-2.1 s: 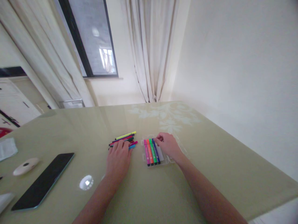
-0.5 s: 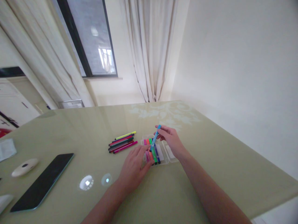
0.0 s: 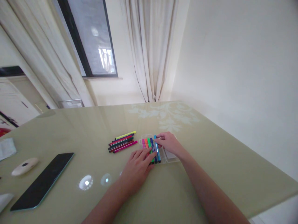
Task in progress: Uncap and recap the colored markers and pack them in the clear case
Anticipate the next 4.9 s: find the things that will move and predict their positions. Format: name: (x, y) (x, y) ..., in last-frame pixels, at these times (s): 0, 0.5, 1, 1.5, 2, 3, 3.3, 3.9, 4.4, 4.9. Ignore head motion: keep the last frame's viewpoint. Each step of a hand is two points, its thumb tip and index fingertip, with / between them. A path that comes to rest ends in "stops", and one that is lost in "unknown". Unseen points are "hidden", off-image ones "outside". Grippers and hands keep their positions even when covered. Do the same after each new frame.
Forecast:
magenta marker: (125, 147) (125, 147) (128, 148) (150, 142) (159, 148) (158, 150) (150, 150) stops
brown marker: hidden hidden (124, 146) (124, 146) (124, 146) (124, 146) (130, 145) (141, 144) (162, 138) (158, 149)
left hand: (151, 164)/(157, 153) (153, 165)/(159, 155) (125, 147)/(125, 148) (143, 149)/(146, 147) (150, 164)/(156, 156) (148, 166)/(160, 157) (133, 147)/(135, 144) (140, 146)/(140, 146) (155, 168)/(157, 152) (152, 165)/(154, 152)
right hand: (154, 140)/(154, 140) (157, 143)/(156, 144) (155, 139)/(155, 141) (151, 132)/(149, 135) (155, 139)/(155, 139) (157, 142)/(156, 145) (156, 139)/(157, 142) (146, 140)/(146, 144) (160, 127)/(159, 131) (155, 139)/(155, 139)

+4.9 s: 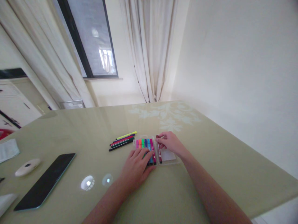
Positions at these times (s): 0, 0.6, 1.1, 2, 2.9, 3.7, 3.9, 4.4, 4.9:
black marker: (121, 146) (121, 146) (124, 144) (147, 144) (159, 153) stops
left hand: (153, 166)/(155, 153) (155, 168)/(161, 158) (124, 144)/(125, 141) (143, 148)/(148, 146) (154, 167)/(160, 155) (153, 166)/(161, 157) (153, 166)/(161, 158) (153, 166)/(161, 158) (122, 144)/(122, 141)
right hand: (156, 139)/(156, 140) (157, 142)/(158, 143) (158, 138)/(158, 140) (151, 134)/(151, 138) (154, 142)/(157, 142) (156, 142)/(158, 143) (157, 142)/(158, 143) (158, 143)/(158, 144) (159, 139)/(159, 141)

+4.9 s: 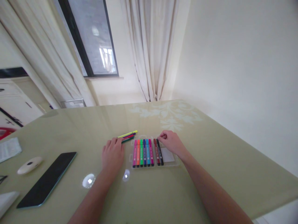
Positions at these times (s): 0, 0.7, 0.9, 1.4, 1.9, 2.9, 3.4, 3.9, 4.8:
dark green marker: (125, 141) (122, 143) (122, 143) (145, 141) (166, 144) (160, 151) (159, 151) stops
red marker: (125, 138) (125, 138) (125, 138) (125, 138) (125, 138) (125, 138) (125, 138) (125, 138) (147, 141)
left hand: (122, 143)/(123, 140) (119, 144)/(117, 142) (119, 144)/(118, 143) (139, 144)/(142, 146) (157, 167)/(164, 157) (156, 166)/(163, 155) (155, 167)/(163, 157) (135, 144)/(138, 140) (143, 145)/(146, 151)
right hand: (160, 138)/(160, 140) (159, 138)/(160, 140) (159, 138)/(160, 140) (147, 139)/(148, 143) (161, 131)/(162, 135) (157, 141)/(158, 142) (157, 140)/(157, 141) (158, 138)/(158, 140) (148, 135)/(150, 140)

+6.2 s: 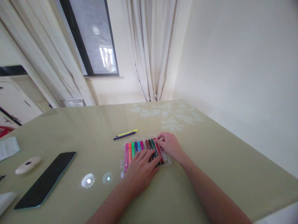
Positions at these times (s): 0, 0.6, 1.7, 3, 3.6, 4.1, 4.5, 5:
dark purple marker: (124, 136) (124, 136) (153, 141) (158, 150) stops
yellow marker: (127, 133) (127, 133) (127, 133) (127, 133) (127, 133) (127, 133) (125, 134) (133, 130)
left hand: (157, 168)/(162, 157) (135, 142)/(139, 137) (146, 153)/(150, 150) (154, 166)/(159, 155) (153, 165)/(160, 156) (146, 151)/(149, 144) (118, 138)/(119, 139) (125, 136)/(125, 136)
right hand: (155, 141)/(156, 142) (156, 140)/(157, 143) (153, 130)/(154, 134) (155, 141)/(154, 142) (156, 141)/(156, 142) (157, 142)/(156, 143) (157, 142)/(156, 143) (152, 137)/(152, 141)

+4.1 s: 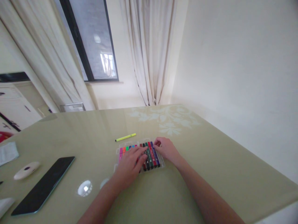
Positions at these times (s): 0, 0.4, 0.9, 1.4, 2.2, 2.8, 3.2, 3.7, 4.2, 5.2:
yellow marker: (125, 138) (124, 138) (131, 134) (159, 139) (158, 153) (158, 154) (158, 152) (158, 152) hidden hidden
clear plastic marker case: (140, 157) (140, 157) (140, 157) (140, 157) (140, 158) (140, 157) (140, 157) (142, 151) (141, 145) (141, 145)
left hand: (144, 154)/(147, 148) (116, 142)/(118, 143) (123, 140)/(124, 140) (154, 165)/(156, 156) (154, 172)/(162, 162) (149, 170)/(161, 163) (133, 150)/(129, 151) (124, 140)/(122, 138) (141, 154)/(139, 140) (141, 154)/(140, 143)
right hand: (155, 146)/(155, 147) (155, 145)/(154, 147) (150, 140)/(150, 145) (158, 133)/(157, 137) (158, 147)/(158, 147) (157, 147)/(153, 142) (158, 145)/(156, 141) (159, 139)/(157, 143) (145, 145)/(146, 136) (146, 148)/(137, 147)

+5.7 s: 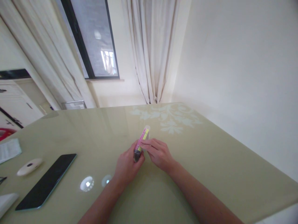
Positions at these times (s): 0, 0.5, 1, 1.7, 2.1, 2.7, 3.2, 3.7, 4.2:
clear plastic marker case: (142, 144) (141, 144) (142, 143) (144, 145) (144, 145) (144, 144) (145, 145) (154, 146) (155, 143)
left hand: (141, 152)/(141, 140) (141, 152)/(140, 140) (141, 151)/(140, 141) (143, 153)/(143, 142) (143, 153)/(143, 141) (143, 152)/(143, 141) (147, 154)/(144, 142) (148, 160)/(148, 146) (143, 156)/(145, 151)
right hand: (146, 148)/(137, 145) (146, 147)/(137, 145) (146, 147)/(138, 143) (153, 138)/(147, 132) (152, 137)/(148, 133) (152, 137)/(148, 132) (153, 135)/(150, 132) (158, 133)/(158, 132) (150, 143)/(153, 141)

